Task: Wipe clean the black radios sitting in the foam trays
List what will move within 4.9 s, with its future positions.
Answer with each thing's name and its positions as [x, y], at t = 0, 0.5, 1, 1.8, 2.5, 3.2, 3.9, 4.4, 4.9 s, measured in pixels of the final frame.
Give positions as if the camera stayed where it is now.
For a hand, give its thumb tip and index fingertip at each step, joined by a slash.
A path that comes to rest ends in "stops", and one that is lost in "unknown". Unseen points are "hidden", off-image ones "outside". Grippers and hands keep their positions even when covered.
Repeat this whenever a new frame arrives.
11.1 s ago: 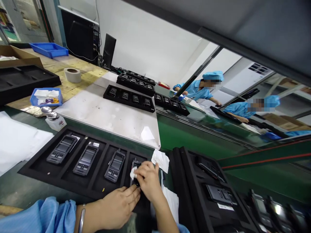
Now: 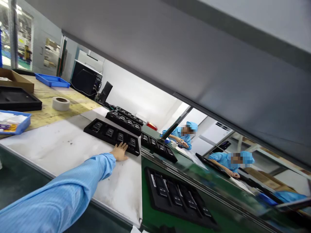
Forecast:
black foam tray: [113, 136] [115, 151] [88, 170] [97, 159] [87, 170] [45, 222] outside outside outside
black radio: [97, 127] [97, 127] [97, 127] [97, 127] [97, 127] [97, 127] [97, 127] [97, 127] outside
left hand: [128, 155]/[128, 147] [119, 164]/[115, 160] [102, 159]/[97, 157] [78, 178]/[96, 172] [70, 183]/[71, 174] outside outside unknown

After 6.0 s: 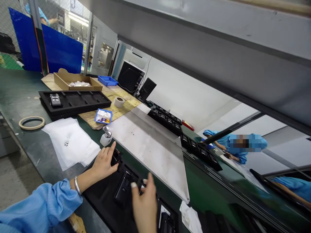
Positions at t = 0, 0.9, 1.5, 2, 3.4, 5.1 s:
black radio: [114, 157] [118, 155] [115, 158] [117, 158] [112, 164] hidden
black radio: [123, 188] [134, 181] [132, 178] [130, 178] [134, 185] [135, 177]
left hand: [117, 160]/[115, 142] [117, 163]/[115, 144] [117, 166]/[117, 146] [116, 167]/[118, 148] [113, 153]/[119, 164] unknown
right hand: [140, 181]/[153, 173] [128, 179]/[145, 173] [127, 179]/[147, 174] [125, 181]/[144, 174] [141, 176]/[134, 173] [130, 182]/[145, 174]

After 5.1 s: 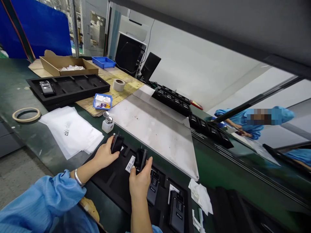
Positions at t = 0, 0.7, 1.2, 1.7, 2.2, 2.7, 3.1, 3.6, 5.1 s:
black radio: [153, 188] [153, 188] [153, 188] [153, 188] [153, 188] [153, 188] [156, 182] [160, 188] [160, 209]
black radio: [177, 211] [177, 211] [177, 211] [177, 211] [177, 211] [182, 205] [179, 205] [169, 195] [166, 212]
right hand: [136, 167]/[151, 158] [134, 173]/[148, 158] [134, 171]/[146, 159] [135, 170]/[142, 158] [133, 167]/[140, 156] [175, 203]/[186, 198] [174, 208]/[187, 200] [171, 199]/[171, 185] [158, 222]/[169, 203]

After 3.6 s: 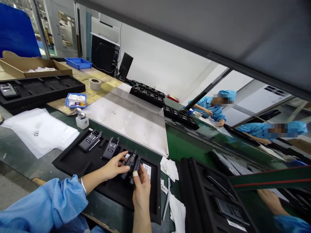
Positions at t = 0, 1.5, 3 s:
black radio: [128, 166] [126, 180] [120, 175]
black radio: [136, 170] [134, 184] [134, 184]
left hand: [129, 167]/[128, 152] [116, 189]/[130, 170] [124, 162]/[126, 168]
right hand: [137, 172]/[141, 164] [127, 192]/[138, 177] [140, 182]/[139, 174]

